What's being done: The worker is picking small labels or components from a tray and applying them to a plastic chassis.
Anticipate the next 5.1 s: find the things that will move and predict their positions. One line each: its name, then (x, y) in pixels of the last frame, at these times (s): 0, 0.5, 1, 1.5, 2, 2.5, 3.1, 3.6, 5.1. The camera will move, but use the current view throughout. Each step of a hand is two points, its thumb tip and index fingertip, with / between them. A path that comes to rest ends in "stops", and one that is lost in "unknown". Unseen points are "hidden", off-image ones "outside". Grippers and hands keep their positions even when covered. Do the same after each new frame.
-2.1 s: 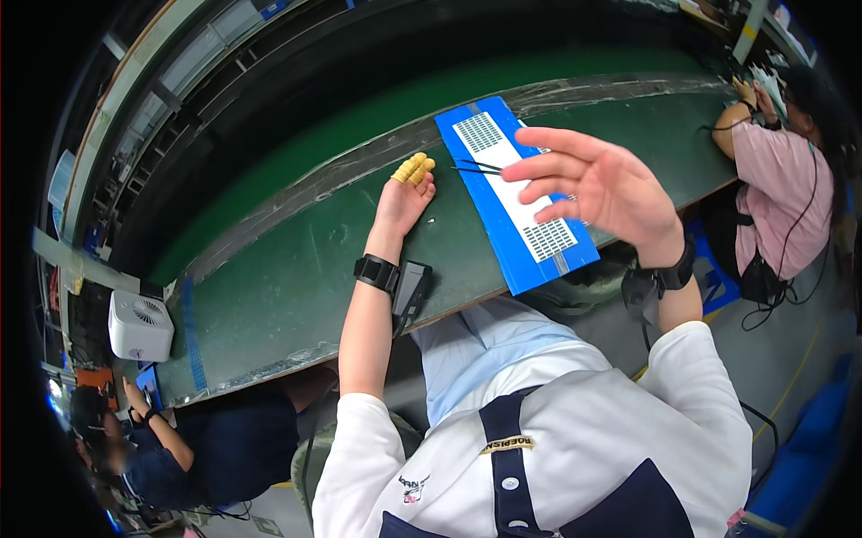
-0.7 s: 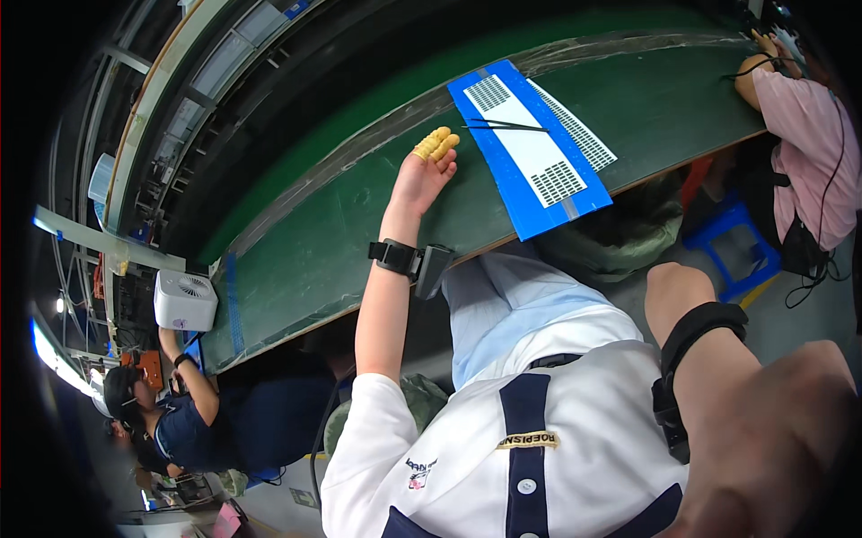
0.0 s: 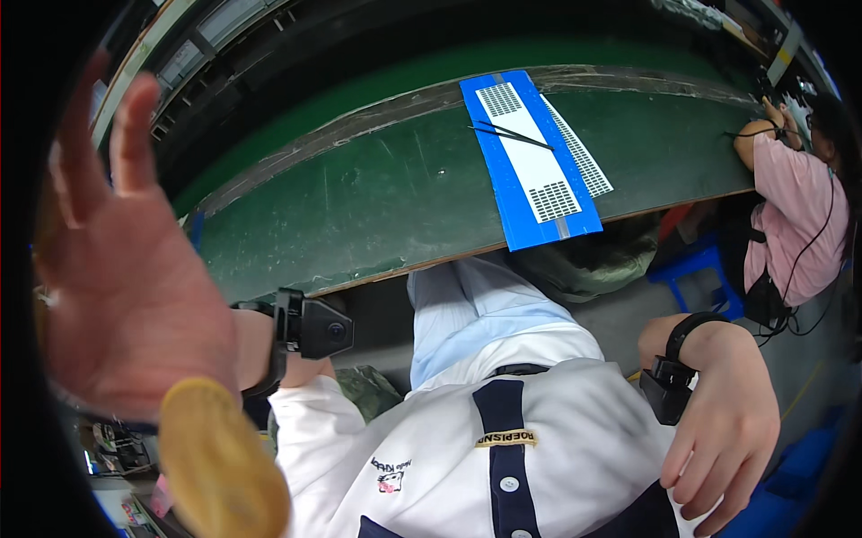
right hand: (748, 504)/(718, 515) (717, 501)/(681, 506) (822, 394)/(723, 436) unknown

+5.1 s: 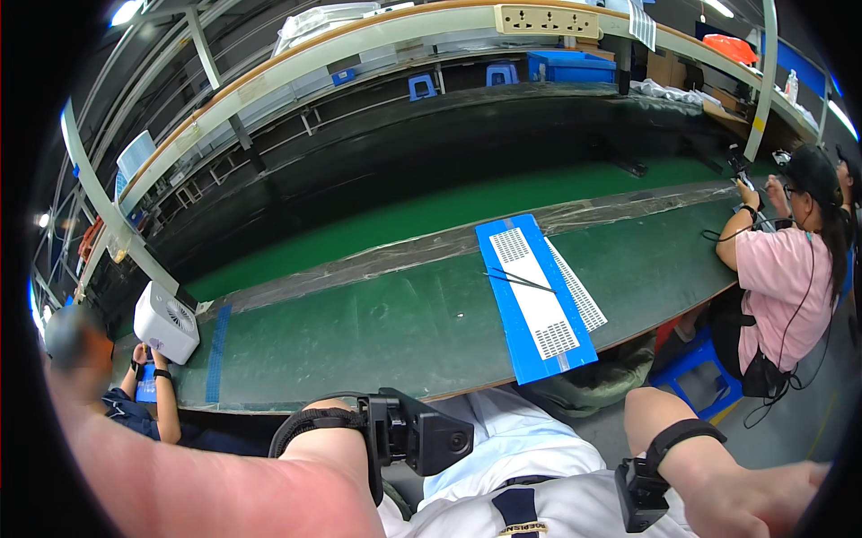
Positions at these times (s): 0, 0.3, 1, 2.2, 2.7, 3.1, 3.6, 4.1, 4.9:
black tweezers: (520, 281) (520, 281) (520, 281) (520, 281) (520, 281) (520, 281) (520, 281) (555, 297) (580, 264)

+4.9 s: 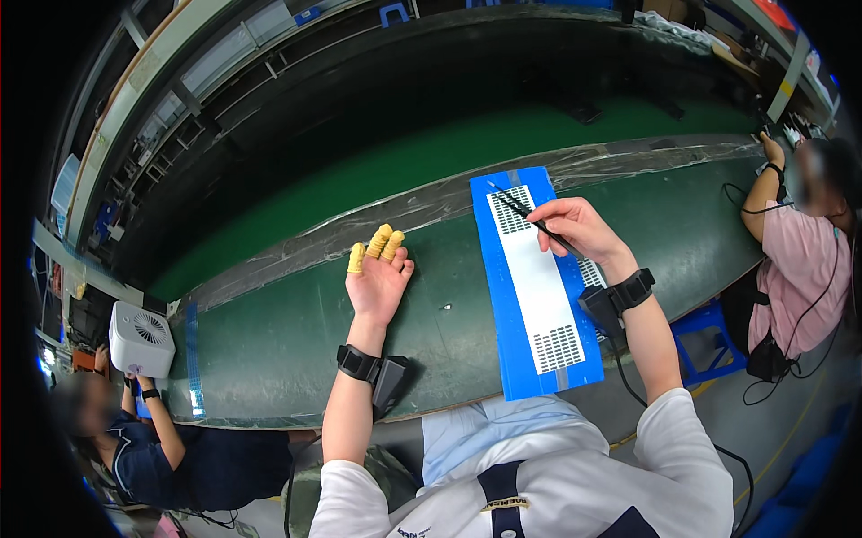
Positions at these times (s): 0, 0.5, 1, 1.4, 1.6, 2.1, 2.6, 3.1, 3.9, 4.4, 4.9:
black tweezers: (536, 222) (573, 189) (553, 199) (552, 210) (547, 216) (570, 204) (567, 204) (567, 203) (585, 186) (602, 177) (577, 233)
black plastic chassis: (571, 105) (571, 105) (571, 105) (571, 105) (571, 105) (571, 105) (571, 105) (571, 105) (571, 105) (522, 113) (462, 362)
left hand: (360, 245)/(386, 228) (365, 246)/(389, 230) (370, 248)/(394, 229) (384, 250)/(408, 233) (390, 253)/(414, 236) (396, 255)/(419, 237) (452, 288)/(457, 261) (507, 348)/(525, 296) (447, 104)/(461, 85) (418, 157)/(425, 147) (459, 352)/(457, 333)
right hand: (551, 223)/(531, 217) (580, 185)/(560, 186) (578, 173)/(559, 189) (556, 190)/(545, 211) (549, 199)/(546, 210) (575, 184)/(575, 194) (574, 185)/(574, 192) (570, 187)/(569, 193) (586, 177)/(586, 180) (604, 166)/(599, 170) (598, 200)/(592, 207)

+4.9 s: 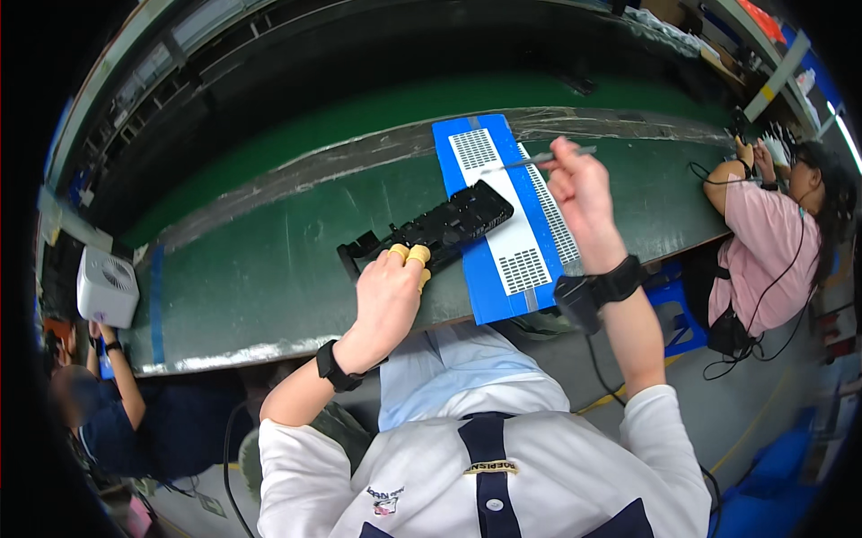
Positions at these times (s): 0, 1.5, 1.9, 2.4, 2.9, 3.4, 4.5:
black tweezers: (541, 159) (469, 214) (470, 214) (469, 214) (470, 214) (469, 214) (526, 144)
black plastic chassis: (431, 231) (403, 234) (403, 234) (404, 234) (406, 235) (413, 241) (428, 243)
left hand: (423, 273)/(422, 253) (425, 283)/(399, 229) unknown
right hand: (563, 138)/(557, 145) (467, 200)/(466, 198) (470, 197)/(468, 195) (468, 198)/(466, 197) (468, 199)/(466, 196) (467, 200)/(465, 197) (540, 142)/(533, 138)

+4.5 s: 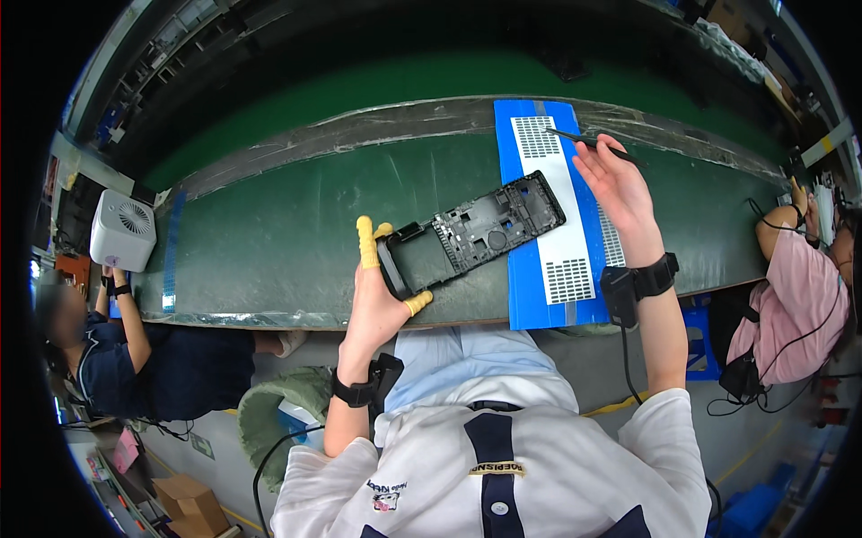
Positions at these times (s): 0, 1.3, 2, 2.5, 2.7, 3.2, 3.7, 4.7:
black tweezers: (590, 143) (590, 155) (583, 157) (587, 156) (593, 153) (601, 144) (517, 198) (518, 204)
black plastic chassis: (470, 234) (343, 206) (298, 89) stops
black plastic chassis: (559, 61) (559, 61) (559, 61) (523, 32) (523, 16) (477, 220) (447, 234) (462, 234)
left hand: (428, 297)/(370, 219) (357, 243)/(339, 153) (318, 104)/(271, 97) (465, 64)/(473, 56) (464, 69)/(465, 65) (486, 254)/(487, 207) (451, 288)/(428, 217) (453, 280)/(436, 220)
right hand: (606, 143)/(599, 137) (585, 149)/(595, 146) (584, 150)/(592, 147) (586, 150)/(593, 147) (594, 147)/(600, 145) (605, 136)/(614, 135) (505, 199)/(518, 185) (509, 208)/(518, 189)

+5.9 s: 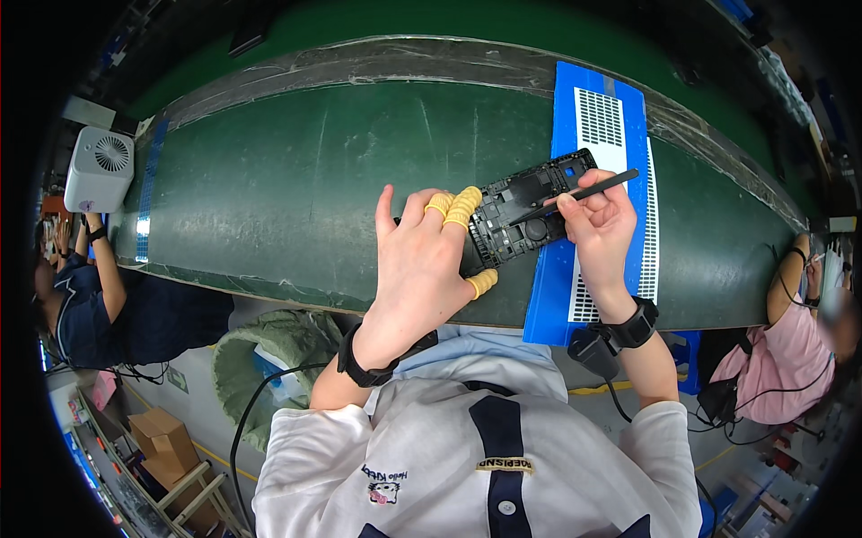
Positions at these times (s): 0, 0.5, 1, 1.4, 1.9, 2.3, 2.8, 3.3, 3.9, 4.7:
black tweezers: (574, 198) (575, 195) (588, 186) (684, 166) (645, 140) (651, 145) (647, 151) (636, 145) (654, 146) (669, 148)
black plastic chassis: (500, 219) (499, 217) (500, 217) (511, 209) (494, 210) (274, 104) (356, 161) (316, 57) (317, 4) (317, 4)
black plastic chassis: (726, 92) (726, 92) (726, 92) (726, 92) (726, 92) (726, 92) (726, 92) (726, 92) (574, 6) (492, 180)
left hand: (480, 270)/(476, 197) (480, 270)/(477, 191) (479, 268)/(498, 217) (481, 264)/(495, 223) (452, 292)/(387, 192) (374, 115)/outside (393, 210)/(388, 90) (344, 78)/(294, 24) outside (537, 236)/(548, 213)
right hand: (563, 199)/(582, 178) (562, 198)/(579, 178) (588, 183)/(602, 171) (694, 165)/(690, 153) (651, 138)/(656, 134) (650, 141)/(658, 140) (639, 145)/(649, 143) (642, 142)/(652, 141) (650, 143)/(662, 142) (679, 144)/(686, 145)

